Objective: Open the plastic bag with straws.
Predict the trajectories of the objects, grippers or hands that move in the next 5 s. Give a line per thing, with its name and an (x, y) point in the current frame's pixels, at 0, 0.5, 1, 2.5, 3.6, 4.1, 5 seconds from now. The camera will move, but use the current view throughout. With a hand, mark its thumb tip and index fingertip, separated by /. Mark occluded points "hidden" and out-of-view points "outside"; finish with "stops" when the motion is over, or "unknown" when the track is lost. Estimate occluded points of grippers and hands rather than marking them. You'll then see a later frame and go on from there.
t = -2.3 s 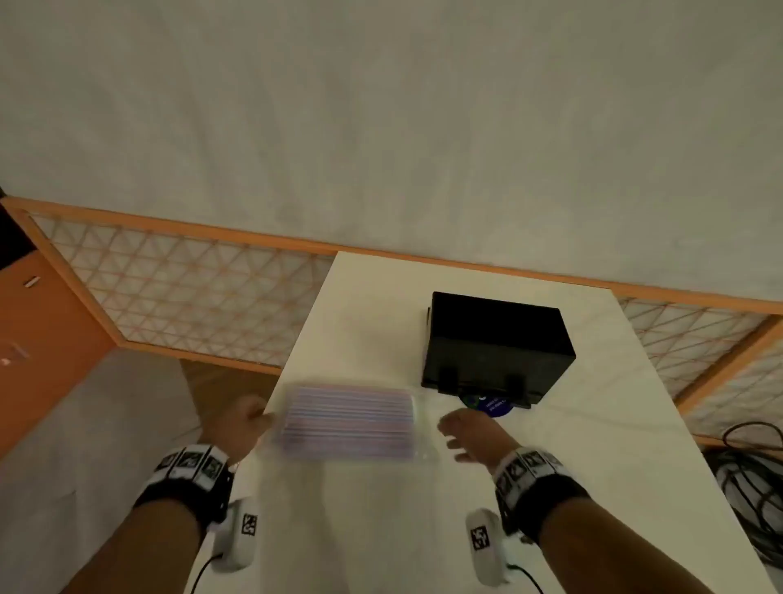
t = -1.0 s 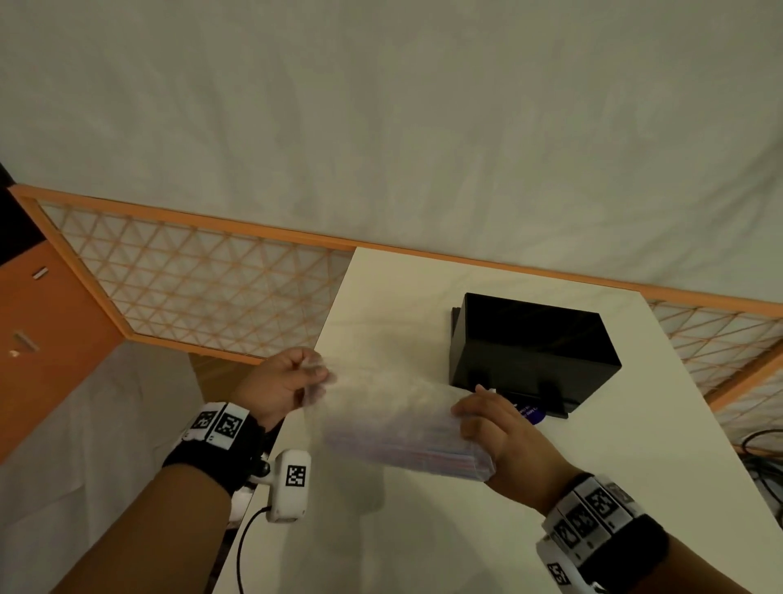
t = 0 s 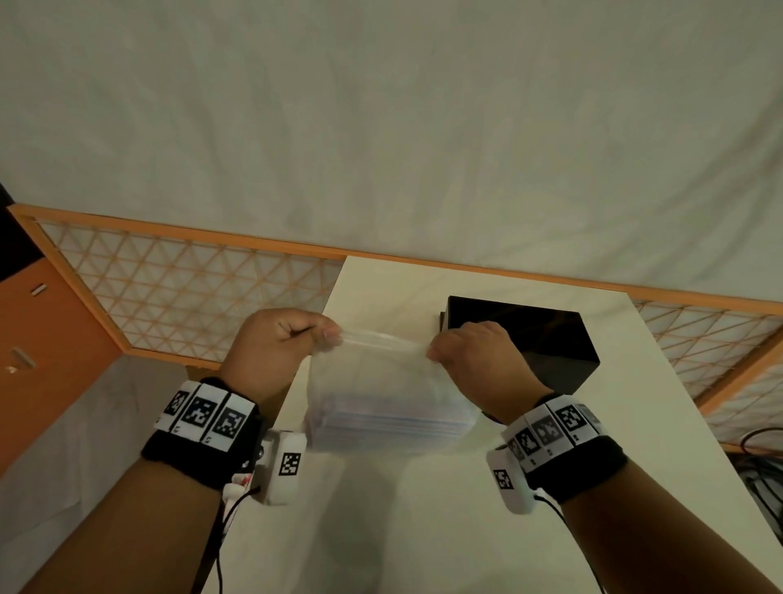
clear plastic bag: (387, 392) (402, 391) (394, 402) (403, 400) (407, 399) (402, 388) (408, 390)
bunch of pink and blue striped straws: (387, 424) (396, 417) (398, 422) (399, 429) (407, 415) (404, 403) (408, 388)
left hand: (336, 328)/(343, 330) (316, 339)/(327, 338) (391, 332)/(395, 333) (320, 336)/(328, 340) (358, 386)/(356, 364) (329, 367)/(339, 363) (337, 385)/(350, 362)
right hand: (442, 354)/(435, 366) (506, 373)/(507, 372) (406, 345)/(408, 346) (484, 358)/(493, 375) (483, 379)/(479, 367) (476, 380)/(468, 371) (483, 394)/(466, 389)

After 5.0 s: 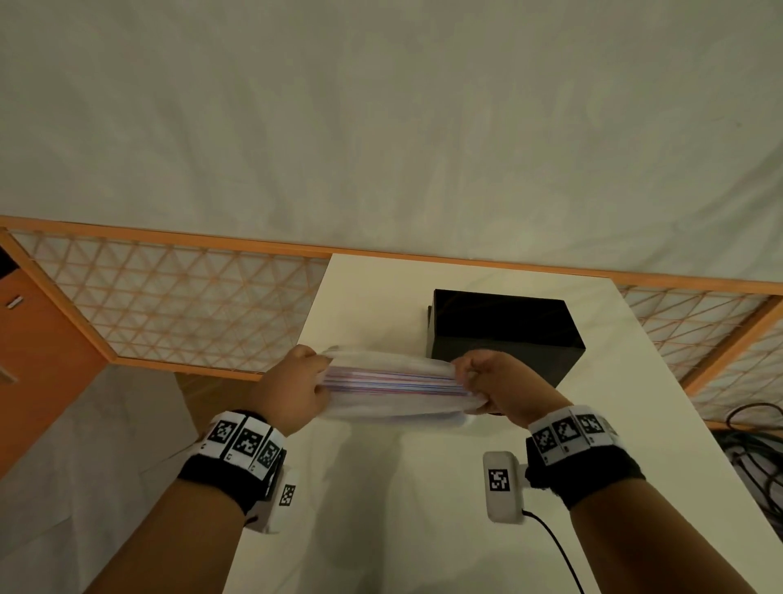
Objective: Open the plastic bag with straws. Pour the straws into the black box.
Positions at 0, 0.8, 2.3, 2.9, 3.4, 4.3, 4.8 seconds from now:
clear plastic bag: (395, 386) (430, 341) (515, 265) (520, 274) (524, 273) (527, 273) (530, 273)
bunch of pink and blue striped straws: (395, 385) (430, 348) (515, 248) (522, 259) (528, 256) stops
left hand: (323, 385)/(337, 361) (363, 342)/(390, 287) (473, 290)/(466, 281) (488, 298)/(472, 277) (482, 282)/(470, 269) (488, 278)/(480, 270) (500, 280)/(493, 263)
right hand: (470, 387)/(454, 382) (487, 321)/(463, 350) (565, 261)/(592, 227) (561, 263)/(577, 241) (572, 261)/(584, 238) (585, 254)/(587, 237) (584, 258)/(588, 239)

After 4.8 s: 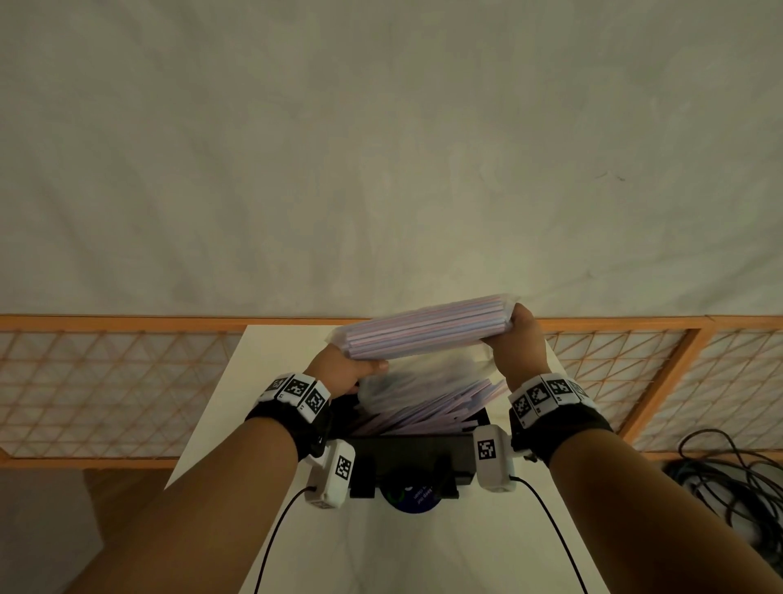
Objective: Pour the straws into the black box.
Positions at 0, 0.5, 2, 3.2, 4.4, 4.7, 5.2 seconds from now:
bunch of pink and blue striped straws: (425, 333) (425, 334) (423, 331) (422, 352) (424, 363) (424, 368) (423, 376)
left hand: (390, 366)/(381, 347) (382, 362)/(371, 342) (375, 343)/(371, 323) (369, 338)/(358, 322) (374, 346)/(356, 343) (374, 343)/(374, 346) (368, 343)/(368, 338)
right hand: (481, 330)/(482, 310) (482, 330)/(484, 313) (471, 335)/(480, 313) (463, 315)/(476, 301) (475, 315)/(481, 332) (484, 307)/(480, 322) (479, 319)/(486, 326)

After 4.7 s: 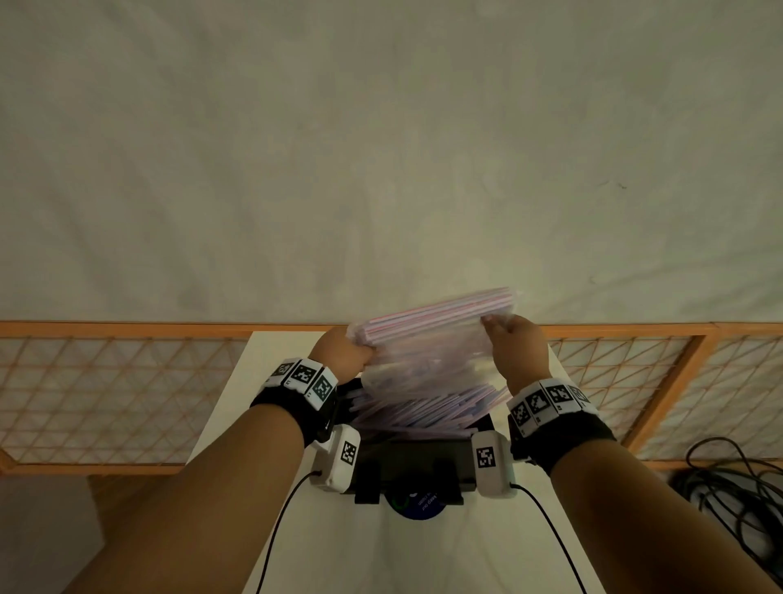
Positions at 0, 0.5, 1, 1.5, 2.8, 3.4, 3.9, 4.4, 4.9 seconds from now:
clear plastic bag: (428, 345) (430, 345) (432, 347) (430, 348) (421, 357) (416, 351) (419, 366) (417, 357) (412, 358)
bunch of pink and blue striped straws: (428, 374) (427, 381) (426, 390) (424, 394) (421, 392) (420, 393) (421, 403) stops
left hand: (379, 349)/(378, 351) (373, 348)/(373, 344) (393, 362)/(378, 347) (394, 346)/(373, 317) (356, 309)/(361, 313) (345, 302)/(347, 313) (367, 340)/(363, 343) (394, 356)/(386, 333) (387, 378)/(376, 338)
right hand: (487, 313)/(484, 328) (483, 325)/(489, 332) (489, 306)/(501, 337) (472, 344)/(491, 325) (467, 322)/(473, 316) (459, 331)/(467, 298) (463, 345)/(460, 325) (447, 349)/(450, 334) (459, 332)/(446, 322)

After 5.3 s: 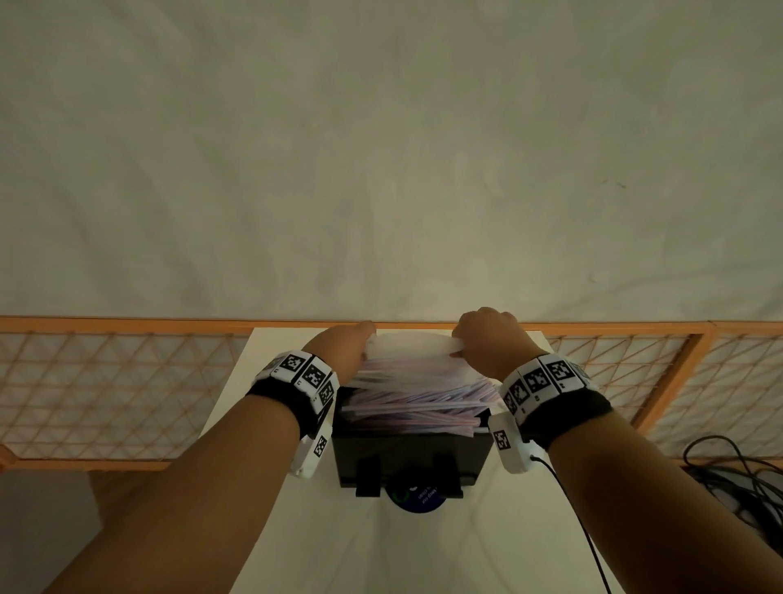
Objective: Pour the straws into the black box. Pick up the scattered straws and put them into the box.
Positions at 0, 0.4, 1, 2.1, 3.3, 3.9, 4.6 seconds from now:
clear plastic bag: (414, 358) (414, 358) (412, 349) (387, 345) (378, 591) stops
bunch of pink and blue striped straws: (418, 403) (419, 403) (418, 402) (422, 404) (415, 436) (433, 431) (448, 412)
black box: (412, 452) (412, 452) (412, 452) (412, 452) (402, 497) (409, 502) (409, 502)
left hand: (356, 351)/(367, 349) (365, 366)/(357, 353) (364, 362)/(362, 342) (318, 362)/(322, 349) (345, 466)/(335, 397) (398, 474)/(395, 429) (412, 440)/(409, 422)
right hand: (451, 347)/(456, 342) (457, 349)/(459, 333) (459, 346)/(464, 324) (466, 344)/(481, 320) (437, 474)/(415, 467) (463, 447)/(467, 385) (428, 494)/(419, 477)

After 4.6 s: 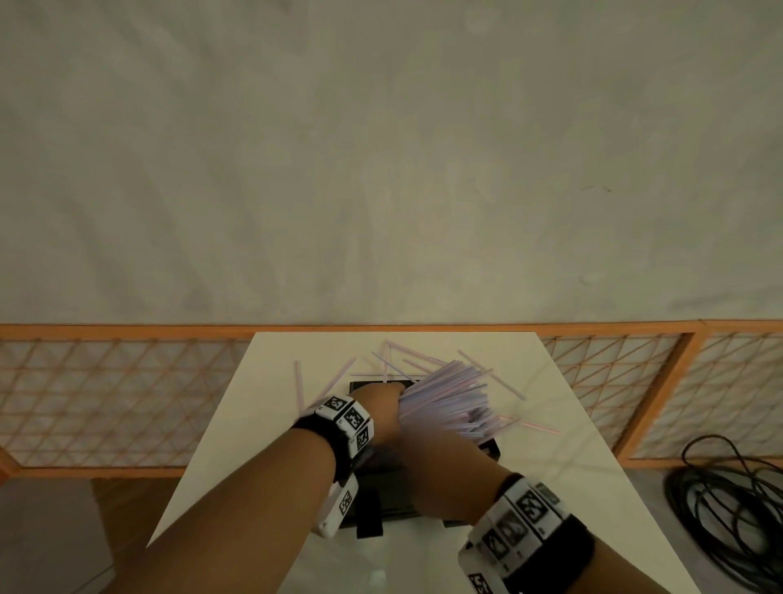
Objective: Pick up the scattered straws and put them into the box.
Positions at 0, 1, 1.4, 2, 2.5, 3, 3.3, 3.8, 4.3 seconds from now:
bunch of pink and blue striped straws: (440, 404) (424, 399) (431, 406) (430, 420) (433, 414) (426, 391) (426, 396) (425, 389) (428, 409)
black box: (398, 487) (410, 478) (406, 474) (400, 464) stops
left hand: (407, 432)/(404, 415) (394, 418)/(395, 393) (388, 439)/(390, 404) (393, 462)/(399, 409) (403, 439)/(413, 410) (399, 415)/(410, 384) (400, 423)/(409, 392) (403, 423)/(407, 386) (403, 444)/(396, 407)
right hand: (422, 481)/(414, 466) (470, 424)/(481, 410) (461, 411)/(476, 384) (460, 383)/(450, 405) (468, 366)/(474, 368) (412, 491)/(411, 465) (407, 500)/(400, 466) (390, 479)/(384, 443) (427, 442)/(434, 453)

